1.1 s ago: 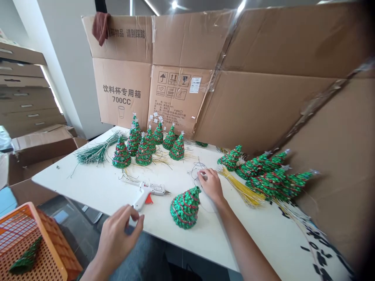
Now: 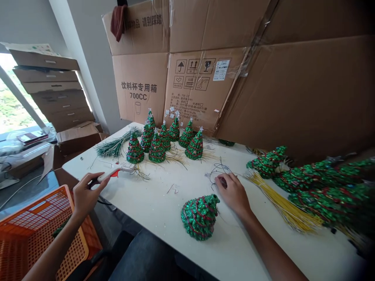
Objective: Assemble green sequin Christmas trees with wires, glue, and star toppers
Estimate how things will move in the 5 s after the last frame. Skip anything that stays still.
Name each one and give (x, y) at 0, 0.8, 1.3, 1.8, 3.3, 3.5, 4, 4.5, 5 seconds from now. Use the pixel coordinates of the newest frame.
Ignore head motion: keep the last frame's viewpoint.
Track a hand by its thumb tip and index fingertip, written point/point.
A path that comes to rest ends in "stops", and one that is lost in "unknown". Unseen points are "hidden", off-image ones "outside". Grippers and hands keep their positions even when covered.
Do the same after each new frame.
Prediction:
thin black and white wire pair: (217, 172) (217, 172) (217, 172) (217, 172) (214, 174) (210, 175) (201, 173) (204, 173) (197, 171)
left hand: (108, 178)/(104, 174) (97, 180)/(96, 174) (97, 178)/(94, 174) (196, 167)/(193, 171) (202, 169)/(203, 171) (200, 166)/(201, 168) (195, 157)/(195, 158) (194, 157)/(195, 157) (182, 150)/(183, 149)
right hand: (217, 178)/(217, 181) (217, 179)/(218, 181) (219, 180)/(217, 180) (224, 180)/(221, 179) (230, 180)/(223, 171) (227, 178)/(228, 168) (216, 181)/(211, 172) (210, 184)/(205, 173) (222, 179)/(219, 172)

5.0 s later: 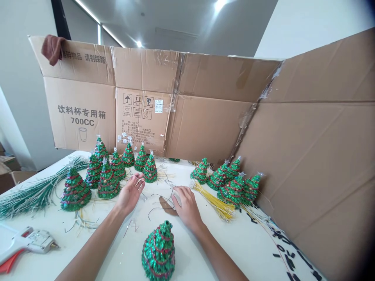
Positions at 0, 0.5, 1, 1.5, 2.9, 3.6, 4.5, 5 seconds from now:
thin black and white wire pair: (153, 195) (142, 191) (147, 196) (162, 196) (161, 198) (159, 196) stops
left hand: (136, 176)/(137, 174) (133, 176)/(133, 174) (138, 178)/(138, 179) (151, 184)/(154, 186) (141, 180)/(145, 181) (140, 180)/(144, 185) stops
right hand: (174, 196)/(171, 190) (182, 194)/(184, 184) (180, 190)/(179, 187) (167, 198)/(172, 186) (181, 192)/(176, 191) (178, 195)/(175, 197) (176, 199)/(172, 199) (176, 199)/(172, 199)

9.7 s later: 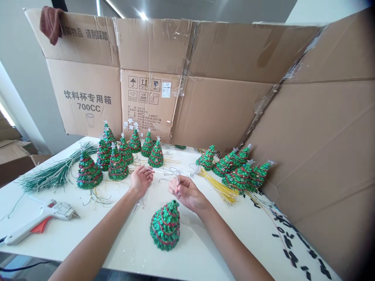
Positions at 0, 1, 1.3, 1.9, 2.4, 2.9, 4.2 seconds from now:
thin black and white wire pair: (166, 176) (162, 179) (163, 184) (166, 181) stops
right hand: (179, 187)/(179, 189) (173, 201)/(176, 199) (174, 206)/(178, 204) (177, 203)/(178, 203) (178, 201)/(179, 202) (175, 199)/(176, 199) (175, 200)/(176, 200)

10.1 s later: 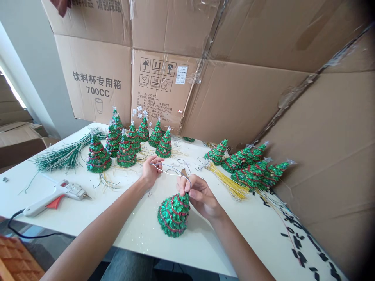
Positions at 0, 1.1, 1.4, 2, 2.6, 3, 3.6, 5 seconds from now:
green sequin Christmas tree without star: (173, 214) (173, 214) (173, 214) (173, 214) (173, 214) (173, 214) (174, 213) (193, 183)
thin black and white wire pair: (176, 173) (177, 174) (177, 172) (176, 172) (176, 172) (175, 172) (175, 175) (179, 203)
left hand: (158, 155)/(162, 160) (157, 154)/(162, 160) (154, 152)/(162, 160) (149, 151)/(162, 160) (150, 150)/(162, 160) (150, 149)/(162, 160) (150, 149)/(163, 160) (182, 183)/(180, 185)
right hand: (190, 192)/(188, 193) (192, 193)/(189, 195) (194, 186)/(190, 196) (190, 188)/(186, 194) (191, 188)/(186, 195) (189, 190)/(186, 194) (178, 216)/(167, 203) (189, 177)/(189, 179)

